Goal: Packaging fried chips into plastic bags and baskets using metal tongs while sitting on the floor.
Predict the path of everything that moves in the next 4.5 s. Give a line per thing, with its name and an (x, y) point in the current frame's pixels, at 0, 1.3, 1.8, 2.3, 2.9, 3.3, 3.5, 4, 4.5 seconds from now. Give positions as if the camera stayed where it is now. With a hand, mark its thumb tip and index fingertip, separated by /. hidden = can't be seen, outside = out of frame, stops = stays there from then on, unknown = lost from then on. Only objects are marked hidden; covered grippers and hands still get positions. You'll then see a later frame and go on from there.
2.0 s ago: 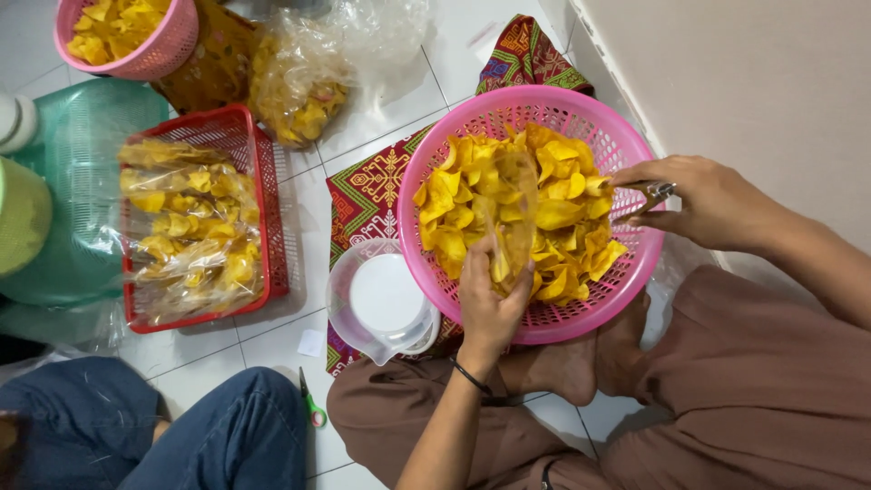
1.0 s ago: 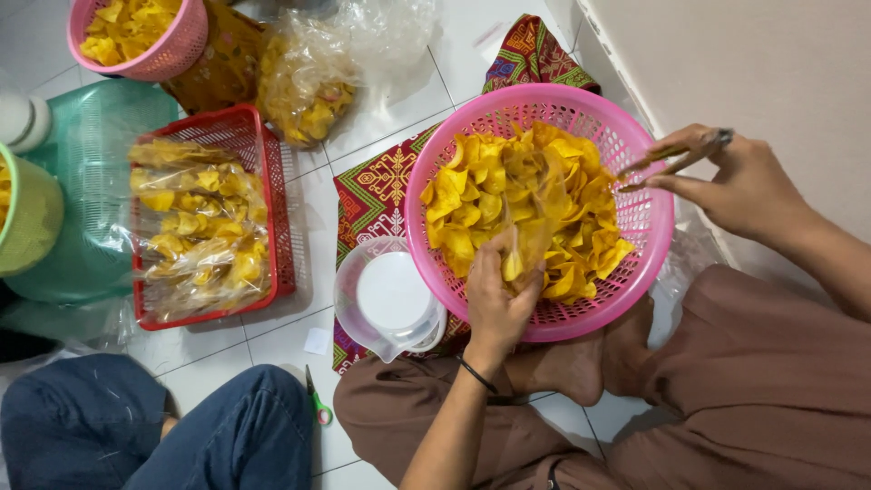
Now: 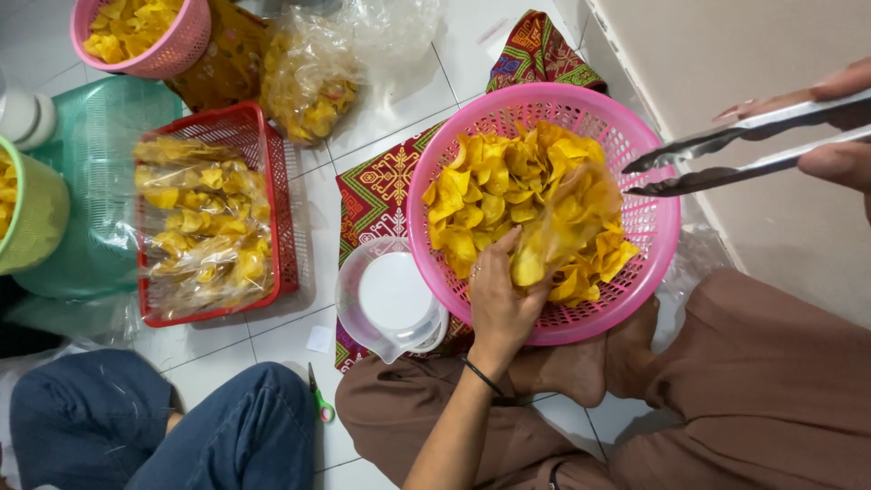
metal tongs: (755, 144) hidden hidden (770, 89) (805, 111) (665, 231) (768, 204) outside outside
small clear bag filled with chips: (561, 229) (305, 310) (192, 283) (218, 245) stops
empty clear plastic bag: hidden hidden hidden hidden hidden hidden hidden outside (863, 209)
left hand: (549, 272)/(515, 230) (312, 308)/(308, 282) (182, 272)/(177, 270) (230, 227)/(219, 225) (274, 257)/(208, 247) (603, 318)/(568, 229) (635, 318)/(605, 260) (669, 264)/(685, 230) (677, 236)/(669, 233)

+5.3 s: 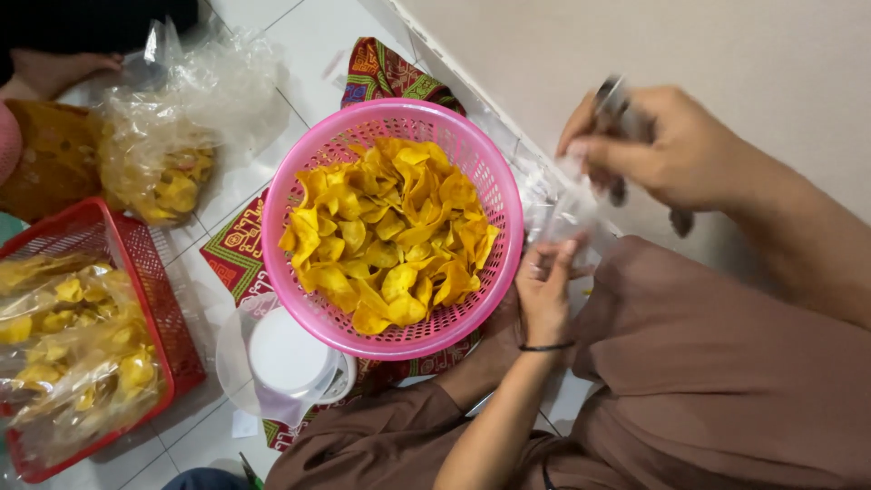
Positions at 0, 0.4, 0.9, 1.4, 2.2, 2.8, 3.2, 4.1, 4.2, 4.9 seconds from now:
metal tongs: (629, 136) (588, 185) (627, 99) (696, 139) (686, 135) (671, 117) (675, 116) (665, 119) (662, 123) (578, 215)
empty clear plastic bag: hidden hidden (572, 175) hidden hidden (513, 162) (510, 168) hidden (441, 338) (351, 333)
empty clear plastic bag: hidden hidden (609, 290) (598, 260) hidden hidden hidden hidden hidden hidden
left hand: (569, 251)/(567, 254) (516, 230)/(518, 233) (585, 283)/(587, 267) (580, 264)/(588, 253) (596, 276)/(576, 214) (553, 296)/(554, 282) (540, 315)/(536, 292) (397, 295)/(403, 306) (395, 293)/(399, 309) (531, 242)/(506, 174)
right hand: (583, 156)/(575, 160) (572, 251)/(540, 158) (599, 119)/(618, 122) (692, 11)/(687, 76) (629, 75)/(626, 73) (594, 126)/(596, 122) (598, 121)/(595, 116) (595, 137)/(601, 137) (592, 143)/(601, 144) (571, 234)/(553, 214)

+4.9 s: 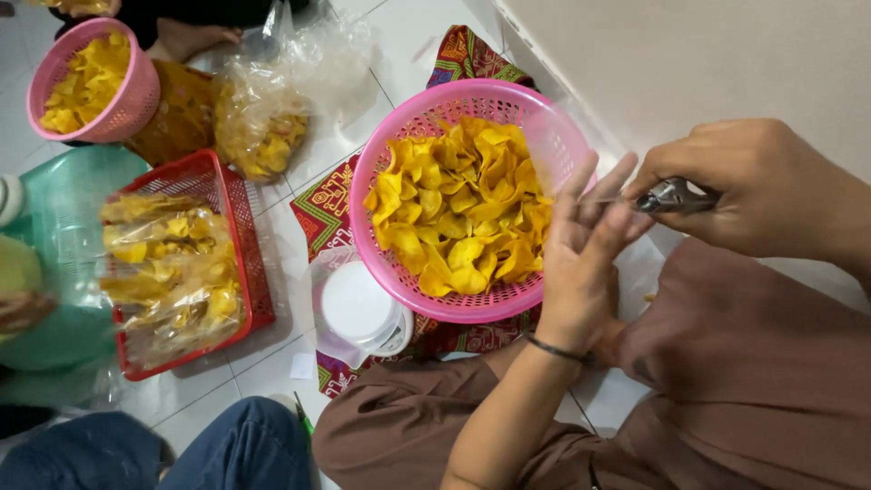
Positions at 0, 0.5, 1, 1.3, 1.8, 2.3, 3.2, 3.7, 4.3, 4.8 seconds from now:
metal tongs: (667, 199) (762, 173) (579, 186) (578, 180) (529, 182) (641, 115) (555, 196) (633, 171) (688, 94) (648, 194)
empty clear plastic bag: (572, 170) (557, 173) (520, 178) (461, 185) (481, 209) (491, 205) (476, 206) (467, 231) (494, 258) (462, 260)
left hand: (618, 216)/(594, 155) (586, 226)/(573, 169) (516, 189)/(530, 167) (478, 206)/(463, 162) (502, 223)/(480, 178) (501, 225)/(484, 181) (495, 229)/(462, 182) (463, 224)/(468, 227) (449, 253)/(460, 253) (398, 233)/(410, 217)
right hand: (655, 218)/(640, 195) (815, 97)/(806, 70) (589, 252)/(588, 187) (593, 241)/(582, 160) (567, 231)/(539, 197) (640, 176)/(657, 73) (578, 249)/(560, 188) (645, 239)/(641, 140) (727, 127)/(713, 56) (626, 227)/(588, 216)

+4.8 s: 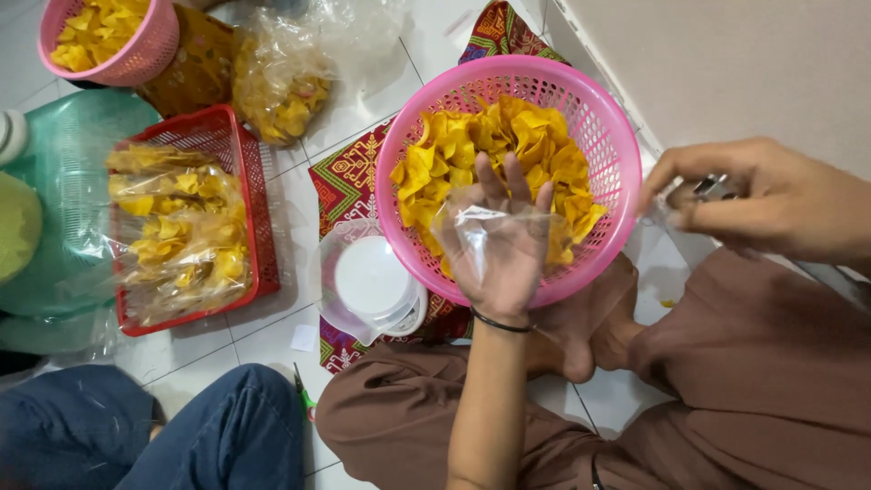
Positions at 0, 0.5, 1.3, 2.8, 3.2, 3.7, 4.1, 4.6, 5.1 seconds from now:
metal tongs: (710, 191) (727, 185) (731, 179) (737, 109) (698, 207) (666, 242) (653, 219) (631, 197) (551, 217)
empty clear plastic bag: (501, 245) (528, 217) (496, 168) (527, 182) (539, 181) (568, 177) (576, 203) (571, 191) (508, 177)
left hand: (435, 211)/(451, 195) (486, 212)/(497, 217) (504, 208)/(508, 190) (523, 245)/(530, 236) (530, 234)/(542, 222) (570, 211)/(574, 180) (571, 209)/(557, 171) (542, 220)/(546, 190) (485, 248)/(510, 213)
right hand: (682, 224)/(639, 210) (673, 226)/(665, 235) (683, 211)/(693, 216) (761, 107)/(752, 93) (706, 246)/(700, 240) (671, 270)/(671, 278) (653, 253)/(657, 256) (655, 215)/(617, 195) (591, 261)/(575, 264)

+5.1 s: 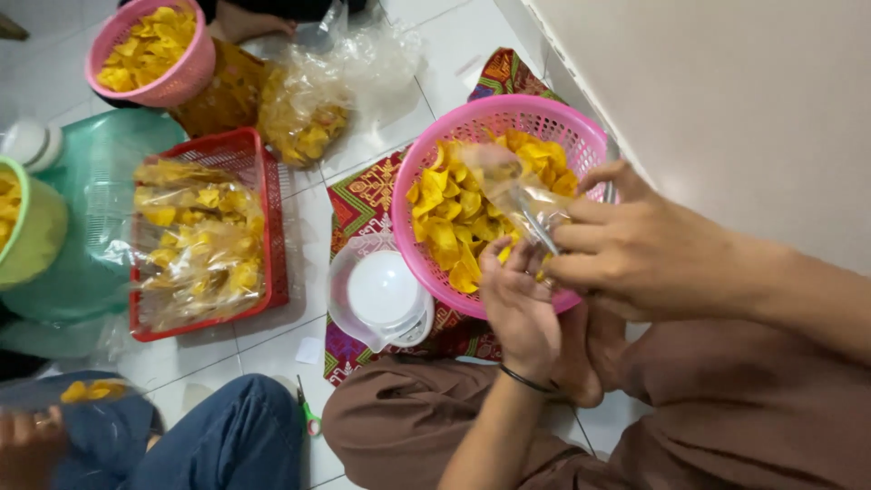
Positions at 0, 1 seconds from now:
metal tongs: (551, 231) (562, 157)
empty clear plastic bag: (514, 197) (492, 167)
left hand: (492, 259)/(515, 230) (499, 182)/(507, 165)
right hand: (584, 270)/(571, 272) (597, 164)/(577, 132)

